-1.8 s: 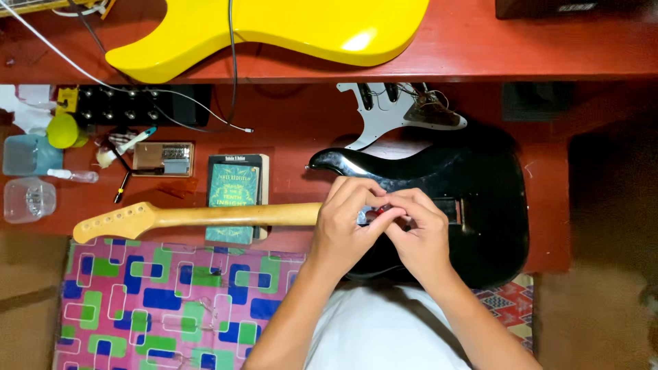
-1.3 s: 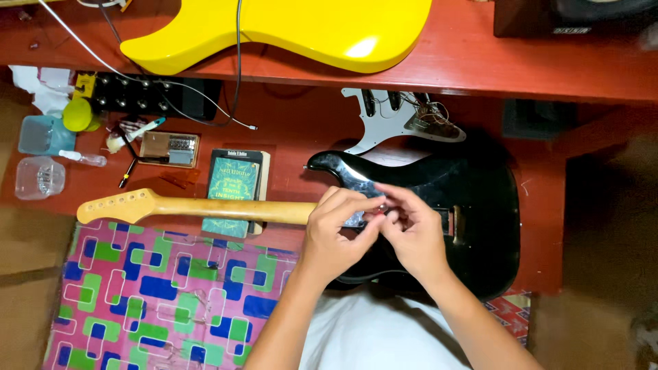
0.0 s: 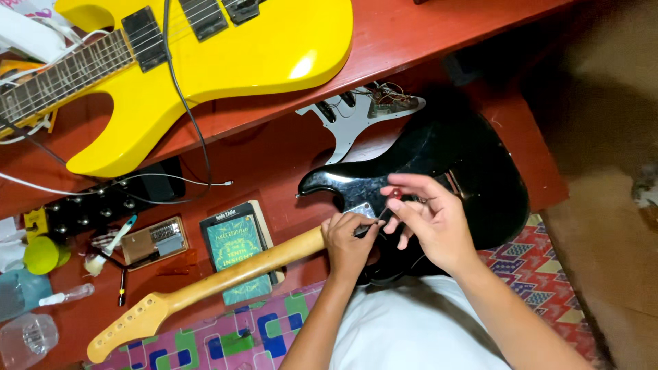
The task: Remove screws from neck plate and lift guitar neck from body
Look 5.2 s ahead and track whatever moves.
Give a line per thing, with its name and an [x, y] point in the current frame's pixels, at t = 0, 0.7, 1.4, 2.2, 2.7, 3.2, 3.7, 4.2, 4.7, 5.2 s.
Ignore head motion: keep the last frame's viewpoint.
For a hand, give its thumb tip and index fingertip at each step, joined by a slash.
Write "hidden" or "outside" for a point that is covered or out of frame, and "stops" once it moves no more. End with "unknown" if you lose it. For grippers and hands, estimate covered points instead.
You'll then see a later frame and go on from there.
red-handled screwdriver: [391, 203] [388, 210] [385, 190] [382, 192] [387, 214] [398, 207] [406, 221] [410, 229] [397, 214] [398, 203]
left hand: [378, 225]/[376, 222] [374, 227]/[377, 220] [377, 224]/[375, 218] [379, 221]/[375, 217] [377, 222]/[373, 222] [396, 210]/[404, 201] [404, 226]/[405, 219] [406, 232]/[403, 232] [411, 211]/[407, 199] [374, 222]/[362, 193]
right hand: [390, 205]/[389, 179] [393, 207]/[407, 174] [380, 186]/[380, 182] [383, 189]/[376, 182] [384, 221]/[378, 209] [394, 218]/[387, 204] [388, 234]/[389, 210] [391, 235]/[387, 224] [394, 214]/[385, 206] [393, 211]/[387, 196]

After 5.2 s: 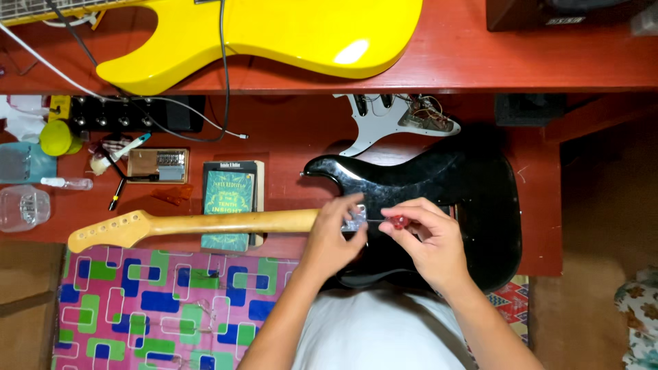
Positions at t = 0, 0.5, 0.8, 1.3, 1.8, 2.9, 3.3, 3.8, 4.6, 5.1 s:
red-handled screwdriver: [391, 221] [395, 210] [412, 211] [404, 210] [364, 208] [118, 241] [47, 262] outside [25, 216] outside
silver neck screw: hidden [367, 225] [369, 228] [367, 229] [351, 219] [80, 235] [22, 255] outside hidden hidden
left hand: [363, 229]/[362, 197] [368, 230]/[368, 226] [369, 228]/[370, 224] [369, 227]/[362, 233] [354, 222]/[354, 213] [77, 237]/[88, 230] [16, 255]/[29, 255] outside outside outside/[20, 282]
right hand: [384, 226]/[383, 211] [401, 213]/[391, 203] [434, 197]/[426, 189] [415, 195]/[410, 189] [354, 215]/[352, 209] [101, 248]/[107, 259] [29, 270]/[34, 276] outside [13, 219]/[34, 216] outside/[14, 266]

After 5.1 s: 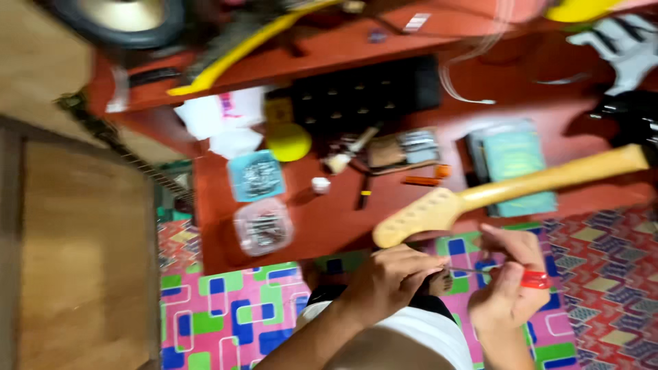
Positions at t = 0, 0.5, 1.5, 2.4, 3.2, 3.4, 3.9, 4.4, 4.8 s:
red-handled screwdriver: [504, 275] outside outside outside outside outside outside outside outside
left hand: [431, 268]/[446, 262] [633, 232]/outside outside outside outside outside outside outside outside
right hand: [517, 264]/[487, 231] outside outside outside outside outside outside outside outside

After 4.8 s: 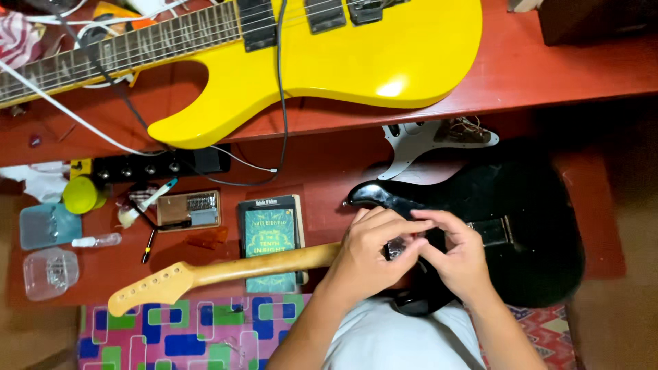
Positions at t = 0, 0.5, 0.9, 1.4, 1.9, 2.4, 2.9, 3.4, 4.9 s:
red-handled screwdriver: [405, 241] [408, 239] [405, 230] [409, 237] [412, 237] [416, 228] [415, 223] [405, 231] [426, 216]
left hand: [426, 243]/[428, 231] [425, 242]/[425, 234] [410, 238]/[416, 224] [423, 246]/[407, 235] [428, 243]/[408, 236] [433, 242]/[431, 215] [424, 234]/[429, 220] [422, 236]/[409, 224] [392, 244]/[400, 230]
right hand: [411, 242]/[414, 214] [411, 244]/[415, 221] [409, 238]/[418, 208] [407, 247]/[406, 225] [404, 241]/[402, 228] [411, 233]/[408, 222] [412, 234]/[412, 214] [401, 241]/[398, 223] [424, 222]/[419, 203]

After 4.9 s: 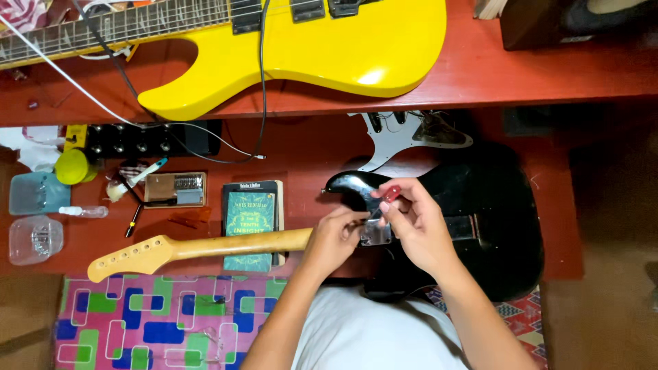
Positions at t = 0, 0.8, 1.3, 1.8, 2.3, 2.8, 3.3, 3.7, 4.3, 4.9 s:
red-handled screwdriver: [386, 200] [389, 202] [377, 210] [385, 210] [397, 208] [397, 201] [391, 204] [415, 192] [260, 247] [75, 285]
silver neck screw: hidden hidden hidden hidden [368, 223] [367, 222] [367, 221] [373, 223] [189, 270] [3, 303]
left hand: [359, 229]/[368, 217] [365, 230]/[370, 220] [369, 226]/[368, 222] [365, 226]/[369, 221] [367, 226]/[362, 223] [368, 224]/[369, 218] [369, 223]/[367, 220] [375, 223]/[376, 219] [190, 272]/[184, 261] [1, 304]/[4, 295]
right hand: [384, 205]/[381, 188] [384, 205]/[387, 174] [375, 212]/[377, 195] [386, 210]/[391, 197] [399, 207]/[398, 205] [395, 197]/[393, 191] [386, 203]/[385, 190] [428, 185]/[423, 166] [275, 235]/[289, 231] [81, 276]/[86, 274]

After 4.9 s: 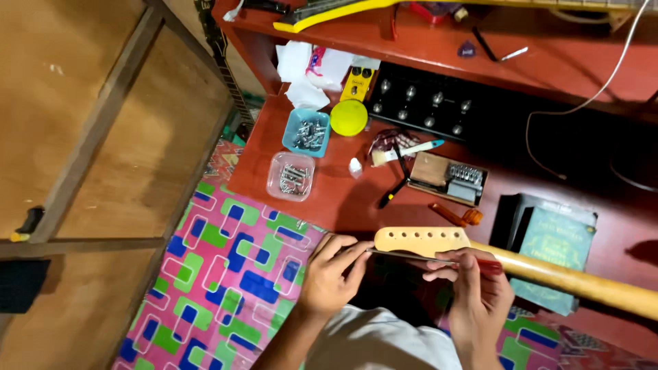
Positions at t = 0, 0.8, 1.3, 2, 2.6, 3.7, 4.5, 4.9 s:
red-handled screwdriver: [442, 261] [356, 196] [464, 308] outside outside outside outside outside
left hand: [366, 251]/[373, 243] [290, 186]/[290, 178] [375, 217]/[370, 220] outside outside outside outside outside
right hand: [470, 258]/[452, 253] [375, 202]/[363, 194] [488, 329]/[472, 308] outside outside outside outside outside

